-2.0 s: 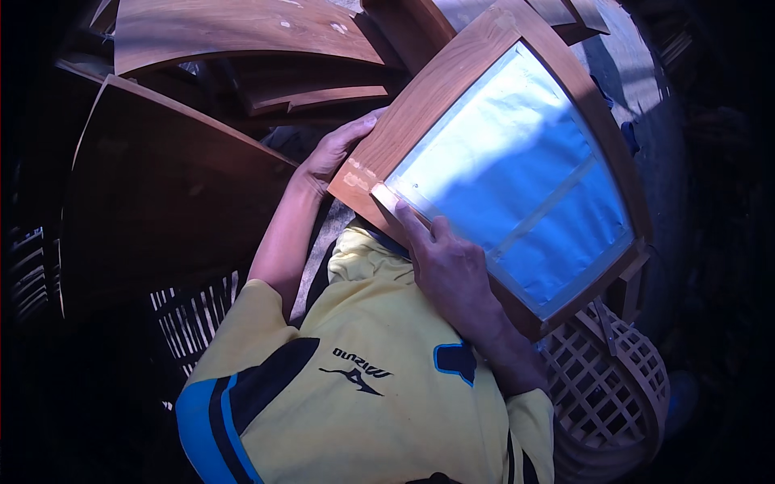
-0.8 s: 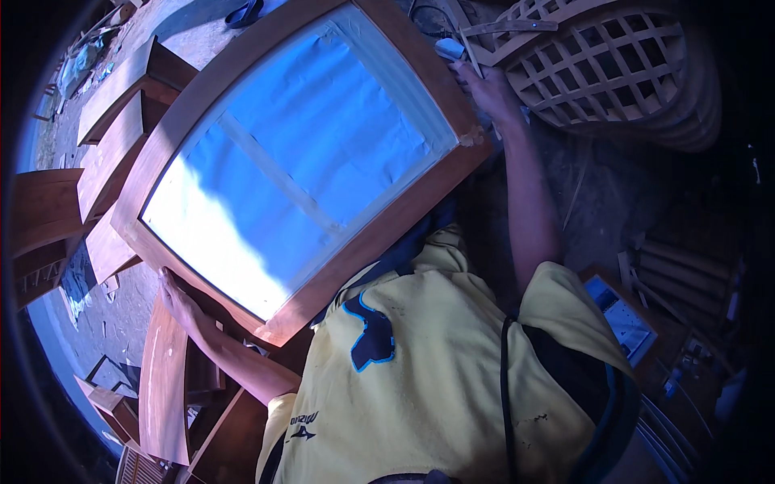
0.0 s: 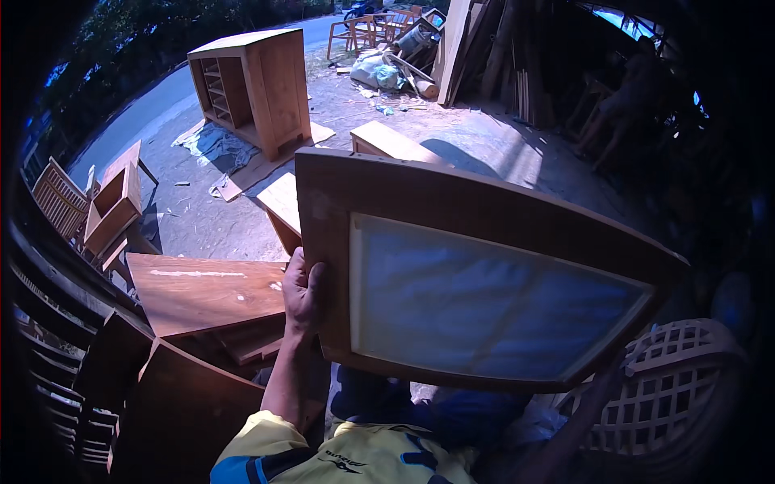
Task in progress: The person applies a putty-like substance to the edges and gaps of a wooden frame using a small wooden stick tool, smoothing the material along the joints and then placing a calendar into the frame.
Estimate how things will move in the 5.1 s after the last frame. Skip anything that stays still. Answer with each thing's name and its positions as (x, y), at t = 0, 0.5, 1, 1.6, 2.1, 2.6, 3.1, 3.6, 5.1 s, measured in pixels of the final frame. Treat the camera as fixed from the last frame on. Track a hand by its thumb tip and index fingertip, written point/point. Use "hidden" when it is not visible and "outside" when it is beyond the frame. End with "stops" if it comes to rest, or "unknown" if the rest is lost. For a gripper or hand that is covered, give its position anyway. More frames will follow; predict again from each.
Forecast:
wooden frame with calendar-covered panel: (478, 296) (451, 359) (445, 404) (468, 333) (447, 334) (447, 331) (440, 331) (441, 330) (458, 336)
small flat wooden putty stick: (594, 371) (608, 384) (625, 399) (596, 364) (550, 318) (410, 267) stops
left hand: (321, 262)/(325, 250) (265, 310)/(294, 303) (275, 334)/(289, 301) (367, 315)/(371, 291) (373, 319)/(372, 312) (376, 322)/(374, 313) (373, 323)/(371, 315) (374, 323)/(372, 315) (369, 322)/(364, 314)
right hand: (625, 351)/(618, 355) (619, 356)/(618, 351) (609, 373)/(607, 351) (582, 357)/(586, 347) (536, 324)/(545, 308) (422, 291)/(418, 269) (433, 281)/(427, 266) (429, 286)/(419, 267) (430, 284)/(426, 267)

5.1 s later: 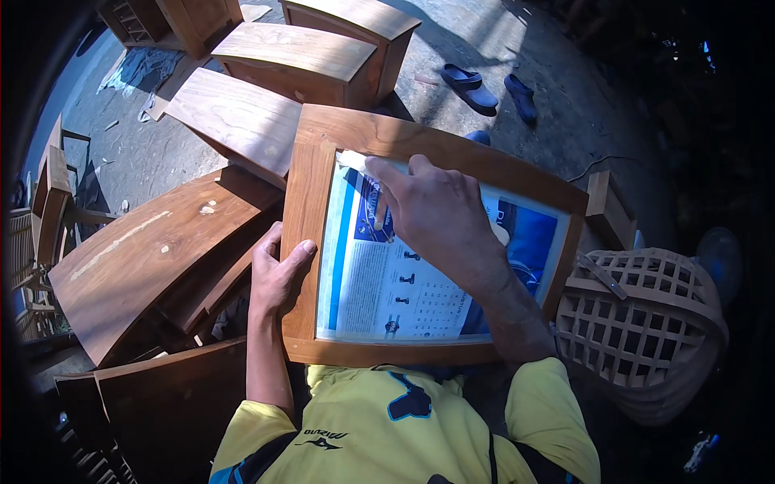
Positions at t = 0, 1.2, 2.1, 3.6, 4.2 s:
wooden frame with calendar-covered panel: (434, 248) (416, 229) (476, 267) (467, 249) (469, 247)
small flat wooden putty stick: (361, 163) hidden hidden (578, 220) (578, 226)
left hand: (313, 243)/(307, 230) (292, 172)/(253, 140) (412, 203)/(401, 186) (431, 164)/(434, 123) (430, 164)/(433, 123)
right hand: (389, 186)/(381, 161) (477, 332)/(481, 327) (489, 363)/(488, 358) (580, 240)/(581, 225) (581, 244)/(582, 231)

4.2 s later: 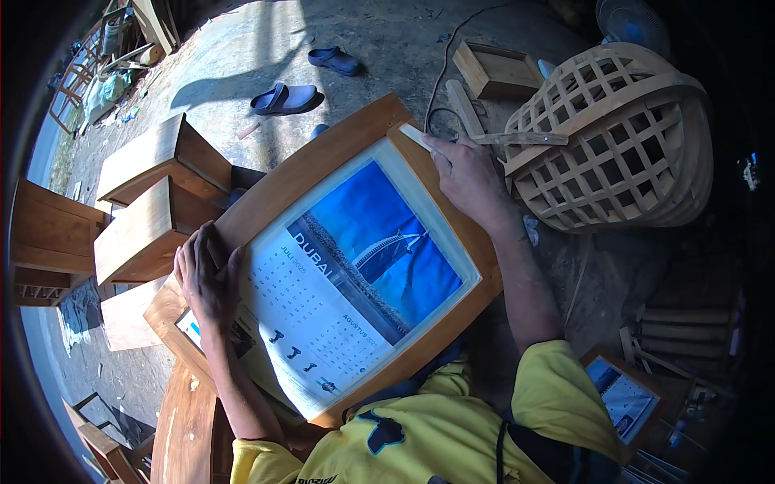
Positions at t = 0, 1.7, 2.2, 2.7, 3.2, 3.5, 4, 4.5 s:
wooden frame with calendar-covered panel: (333, 269) (342, 282) (299, 305) (290, 341) stops
small flat wooden putty stick: (420, 139) (518, 268) (335, 339) (290, 430) (288, 427) (289, 423) (285, 427) (305, 422)
left hand: (236, 249)/(205, 224) (232, 241)/(207, 218) (278, 439)/(279, 423) (293, 435)/(289, 418) stops
right hand: (440, 154)/(432, 138) (519, 283)/(520, 267) (361, 347)/(335, 332) (313, 419)/(286, 428) (314, 417)/(286, 423) (316, 413)/(289, 420) (309, 421)/(284, 420) (332, 414)/(302, 419)

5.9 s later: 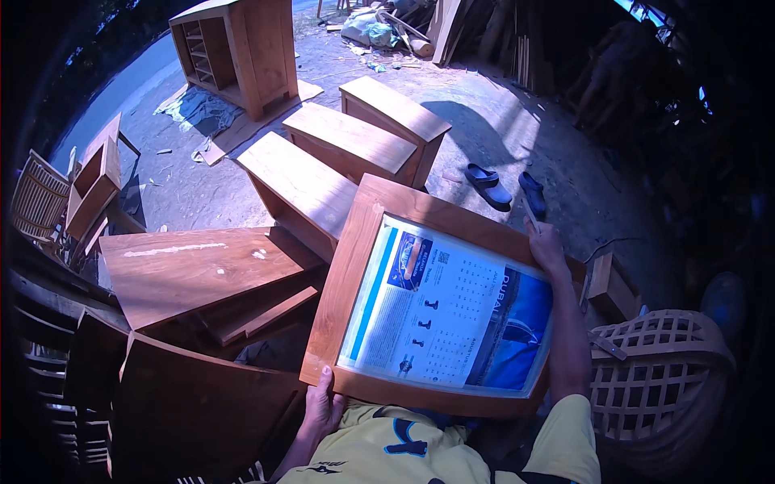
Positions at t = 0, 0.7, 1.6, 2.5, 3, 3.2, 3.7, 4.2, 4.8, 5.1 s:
wooden frame with calendar-covered panel: (442, 309) (520, 148) (500, 212) (490, 237) (468, 242) (469, 250) (487, 262) (503, 266) (504, 286) (505, 286)
small flat wooden putty stick: (530, 215) (725, 172) hidden (544, 316) (485, 408) (477, 402) (471, 411) (555, 397) (596, 327) (598, 332)
left hand: (324, 368)/(327, 355) (281, 74)/(295, 54) (457, 146)/(436, 118) (402, 198)/(386, 179) (372, 184)/(360, 159) (378, 200)/(368, 176) (412, 229)/(396, 191) (419, 244)/(401, 211) (421, 273)/(411, 250) (425, 278)/(416, 257)
right hand: (529, 216)/(535, 233) (717, 169)/(701, 177) (558, 263)/(552, 256) (544, 320)/(546, 322) (487, 417)/(491, 412) (479, 406)/(477, 406) (477, 413)/(478, 413) (550, 409)/(550, 399) (592, 357)/(602, 331) (598, 359)/(606, 338)

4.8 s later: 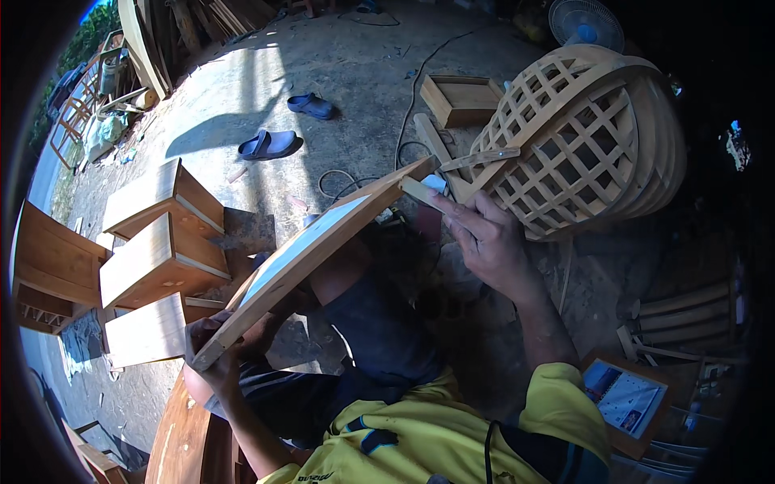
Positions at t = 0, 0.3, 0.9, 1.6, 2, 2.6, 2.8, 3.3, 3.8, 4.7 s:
wooden frame with calendar-covered panel: (309, 248) (309, 248) (312, 249) (310, 250) (316, 249) (292, 271) (289, 278) (290, 276) stops
small flat wooden putty stick: (426, 195) (434, 196) (449, 195) (489, 161) (450, 151) (280, 317) (261, 333) (252, 337) (264, 329) (263, 330)
left hand: (233, 331)/(212, 322) (237, 333)/(218, 324) (236, 335)/(213, 325) (234, 335)/(214, 329) (239, 336)/(215, 328) (258, 323)/(232, 311) stops
right hand: (457, 223)/(436, 193) (465, 220)/(450, 193) (472, 213)/(455, 188) (474, 176)/(454, 164) (461, 147)/(449, 145) (332, 309)/(283, 308) (305, 325)/(257, 332) (297, 325)/(245, 332) (313, 323)/(261, 326) (307, 327)/(257, 325)

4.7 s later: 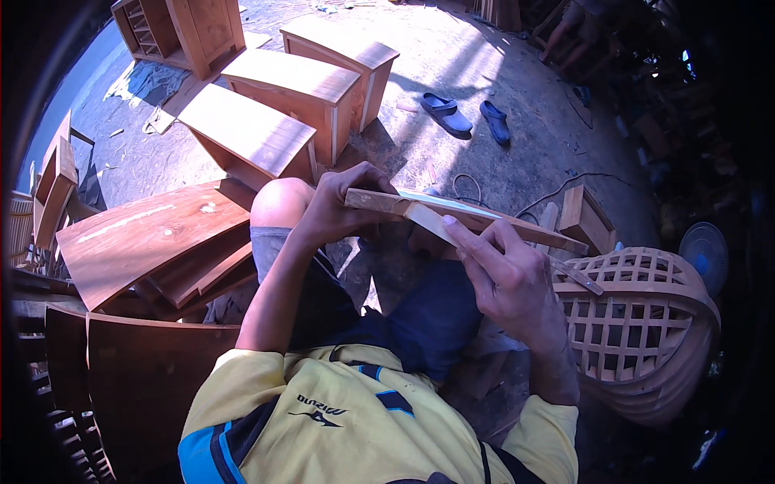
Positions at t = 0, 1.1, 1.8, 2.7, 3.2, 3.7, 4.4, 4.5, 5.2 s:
wooden frame with calendar-covered panel: (466, 218) (458, 212) (459, 215) (463, 217) (472, 187) (475, 168) (431, 176) (432, 173) (497, 65)
small flat wooden putty stick: (438, 226) (429, 216) (431, 215) (434, 224) (635, 258) hidden hidden hidden hidden
left hand: (394, 213)/(389, 190) (392, 216)/(388, 189) (392, 214)/(387, 191) (392, 213)/(386, 188) (386, 179)/(383, 152) (389, 150)/(385, 130) (366, 129)/(356, 117) (364, 129)/(353, 116) (309, 73)/(323, 58)
right hand: (466, 256)/(448, 219) (470, 237)/(439, 203) (468, 244)/(442, 209) (466, 250)/(449, 218) (617, 237)/(612, 229) (489, 216)/(482, 218) (468, 210)/(460, 211) (471, 208)/(462, 208) (667, 191)/(661, 178)

